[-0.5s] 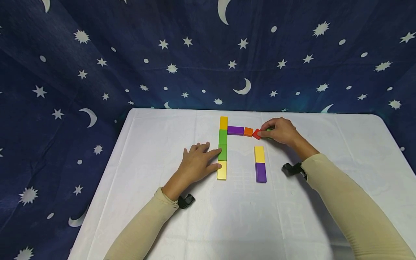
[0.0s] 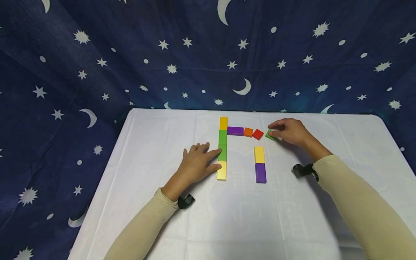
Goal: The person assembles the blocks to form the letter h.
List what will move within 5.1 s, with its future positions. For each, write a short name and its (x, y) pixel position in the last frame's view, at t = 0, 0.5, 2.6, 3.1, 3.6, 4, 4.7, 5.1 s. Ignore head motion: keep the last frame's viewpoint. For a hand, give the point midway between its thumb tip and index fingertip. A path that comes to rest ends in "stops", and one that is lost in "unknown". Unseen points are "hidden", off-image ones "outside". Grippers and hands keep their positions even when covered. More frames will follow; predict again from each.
small green block: (270, 135) (272, 136) (258, 144) stops
right hand: (271, 130) (275, 135) (264, 141) (264, 143) (265, 142) (265, 141) (260, 155) (260, 158)

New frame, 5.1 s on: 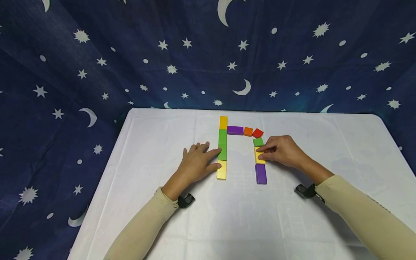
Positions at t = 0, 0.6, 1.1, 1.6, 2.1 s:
right hand: (260, 156) (260, 156) (261, 156) (262, 176) (263, 176)

